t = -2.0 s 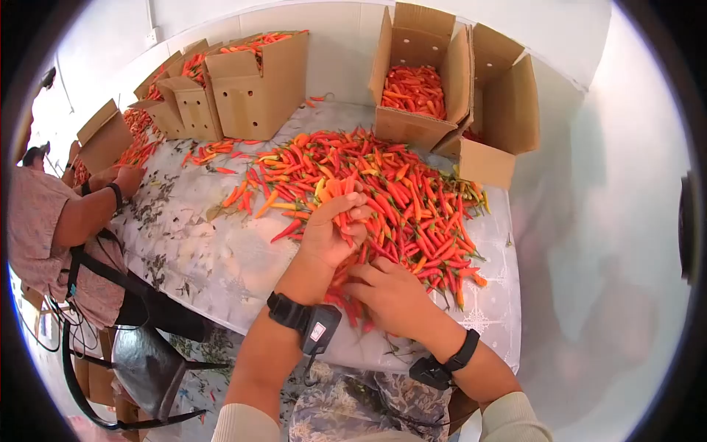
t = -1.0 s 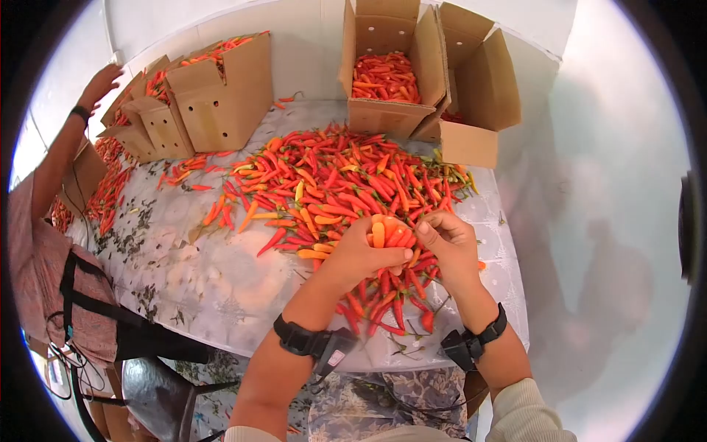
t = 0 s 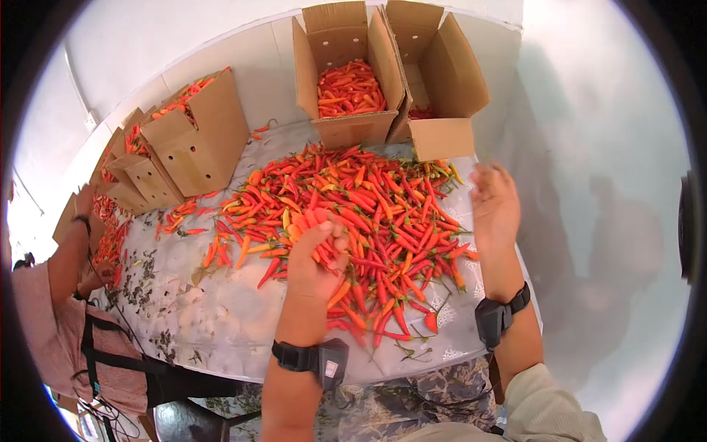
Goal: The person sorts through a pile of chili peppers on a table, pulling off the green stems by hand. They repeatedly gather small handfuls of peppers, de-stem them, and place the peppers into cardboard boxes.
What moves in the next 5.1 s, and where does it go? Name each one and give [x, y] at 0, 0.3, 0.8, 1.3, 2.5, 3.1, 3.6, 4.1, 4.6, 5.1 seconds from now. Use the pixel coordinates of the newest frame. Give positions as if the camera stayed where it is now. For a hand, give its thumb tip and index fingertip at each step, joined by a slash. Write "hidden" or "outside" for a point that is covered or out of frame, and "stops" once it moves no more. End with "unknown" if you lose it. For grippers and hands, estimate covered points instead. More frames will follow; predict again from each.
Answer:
bunch of red and orange chili peppers: [315, 232] [314, 233] [337, 235] [361, 240] [375, 250] [374, 248] [376, 253] [372, 248] stops
left hand: [323, 226]/[327, 218] [319, 223]/[321, 216] [352, 233]/[351, 226] [386, 246]/[379, 232] [398, 261]/[395, 243] [403, 259]/[399, 241] [401, 270]/[396, 250] [390, 257]/[391, 248] [400, 260]/[398, 250] [391, 261]/[392, 252]
right hand: [498, 167]/[491, 165] [411, 225]/[416, 213] [404, 223]/[407, 220] [399, 231]/[399, 233] [403, 241]/[411, 251] [409, 246]/[424, 245] [405, 239]/[403, 253] [406, 241]/[403, 247] stops

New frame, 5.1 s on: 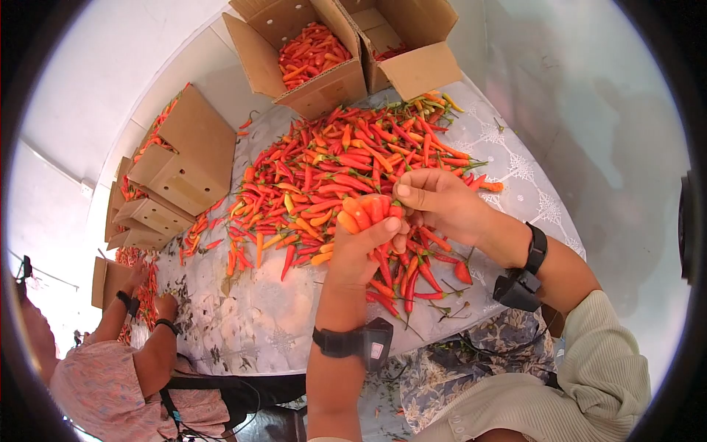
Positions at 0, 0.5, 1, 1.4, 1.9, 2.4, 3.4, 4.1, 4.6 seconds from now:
bunch of red and orange chili peppers: [368, 213] [370, 209] [372, 210] [370, 212] [364, 209] [368, 211] [338, 206] [343, 204] [361, 203]
left hand: [392, 221]/[393, 211] [397, 212]/[396, 201] [401, 213]/[401, 203] [399, 217]/[394, 203] [399, 217]/[379, 190] [407, 213]/[383, 192] [364, 205]/[355, 192] [364, 197]/[363, 190] [388, 198]/[382, 187]
right hand: [401, 190]/[403, 202] [401, 199]/[410, 196] [408, 206]/[415, 200] [400, 192]/[404, 200] [398, 189]/[397, 191] [399, 187]/[399, 193] [438, 126]/[437, 131] [412, 187]/[409, 177] [400, 180]/[397, 178]

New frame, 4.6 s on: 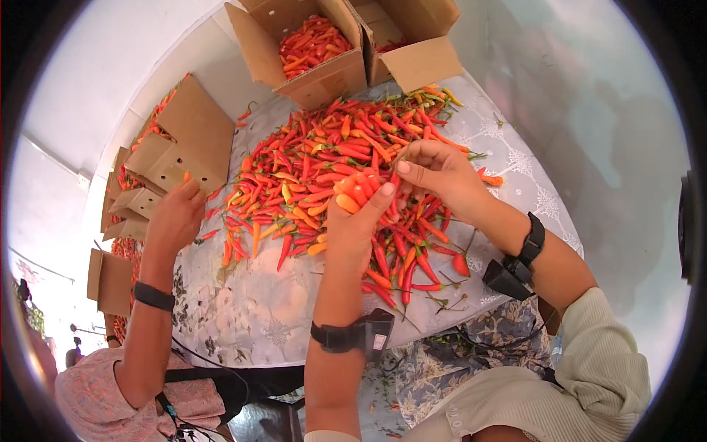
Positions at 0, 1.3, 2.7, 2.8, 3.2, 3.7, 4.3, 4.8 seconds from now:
bunch of red and orange chili peppers: [360, 191] [324, 196] [343, 191] [354, 190] [372, 196] [369, 193] [319, 198] [316, 198]
left hand: [388, 186]/[382, 176] [343, 187]/[340, 177] [372, 184]/[365, 172] [384, 190]/[378, 177] [400, 202]/[396, 189] [399, 198]/[394, 185] [323, 187]/[327, 169] [320, 187]/[325, 169]
right hand: [400, 169]/[397, 167] [466, 104]/[469, 96] [409, 157]/[404, 161] [407, 165]/[401, 167] [403, 178]/[405, 180] [405, 179]/[409, 172] [485, 97]/[504, 72] [417, 199]/[401, 192]

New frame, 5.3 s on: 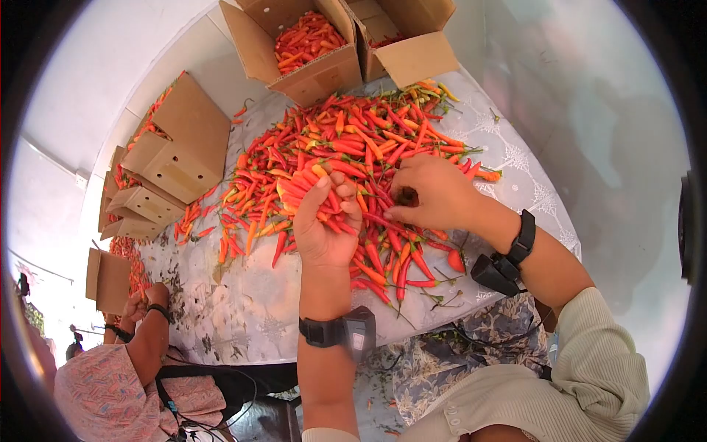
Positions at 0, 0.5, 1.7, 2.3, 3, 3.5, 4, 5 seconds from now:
bunch of red and orange chili peppers: [310, 192] [307, 194] [305, 194] [353, 188] [360, 188] [361, 190] [367, 192] [335, 189]
left hand: [320, 183]/[323, 164] [314, 183]/[319, 166] [311, 184]/[313, 167] [385, 193]/[379, 179] [393, 193]/[387, 180] [397, 195]/[383, 178] [400, 201]/[390, 184] [357, 186]/[351, 173]
right hand: [401, 208]/[404, 195] [392, 194]/[395, 183] [387, 218]/[385, 206] [392, 178]/[394, 175] [402, 182]/[405, 179] [390, 172]/[402, 179] [395, 157]/[400, 173] [424, 150]/[444, 156]

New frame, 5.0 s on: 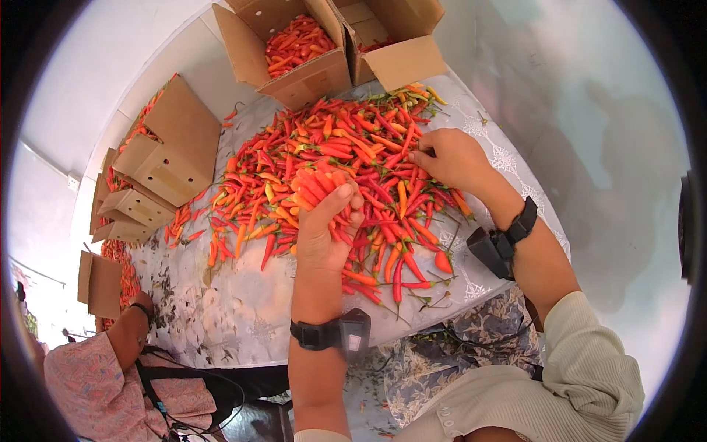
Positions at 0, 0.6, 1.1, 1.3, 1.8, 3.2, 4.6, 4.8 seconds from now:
bunch of red and orange chili peppers: [321, 191] [346, 191] [351, 192] [357, 191] [356, 191] [359, 191] [348, 187] [352, 188]
long red chili pepper: hidden [383, 189] [394, 199] [387, 197] [385, 193] [387, 195] hidden hidden
left hand: [344, 188]/[338, 176] [372, 193]/[365, 177] [375, 196]/[367, 176] [389, 201]/[379, 176] [392, 200]/[376, 177] [392, 205]/[380, 186] [379, 194]/[373, 177] [385, 197]/[378, 180]
right hand: [411, 153]/[431, 159] [385, 148]/[386, 164] [383, 163]/[391, 165] [380, 173]/[392, 168] [382, 163]/[392, 177] [434, 110]/[441, 104] [382, 164]/[383, 167] [382, 163]/[385, 167]

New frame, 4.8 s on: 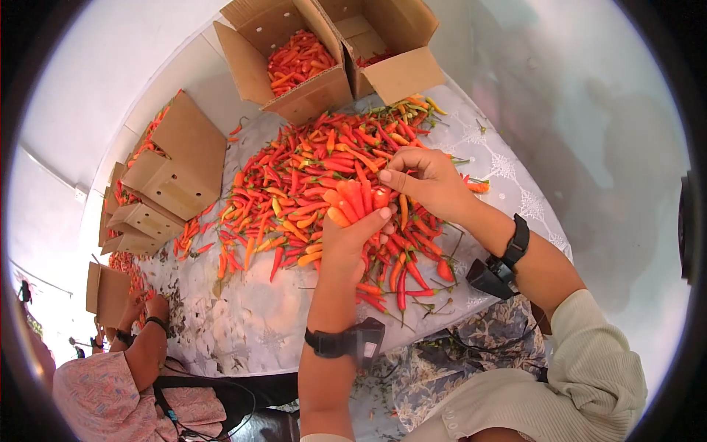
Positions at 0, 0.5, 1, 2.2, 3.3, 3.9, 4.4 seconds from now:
bunch of red and orange chili peppers: [355, 202] [355, 198] [352, 199] [343, 199] [350, 200] [333, 201] [335, 202]
left hand: [387, 210]/[379, 194] [386, 210]/[379, 194] [383, 207]/[374, 195] [366, 199]/[360, 186] [382, 213]/[368, 189] [363, 207]/[355, 190] [373, 210]/[359, 191]
right hand: [382, 177]/[386, 181] [385, 172]/[388, 178] [443, 118]/[446, 110] [384, 185]/[388, 181] [401, 148]/[400, 152] [460, 114]/[468, 79] [403, 194]/[392, 181]

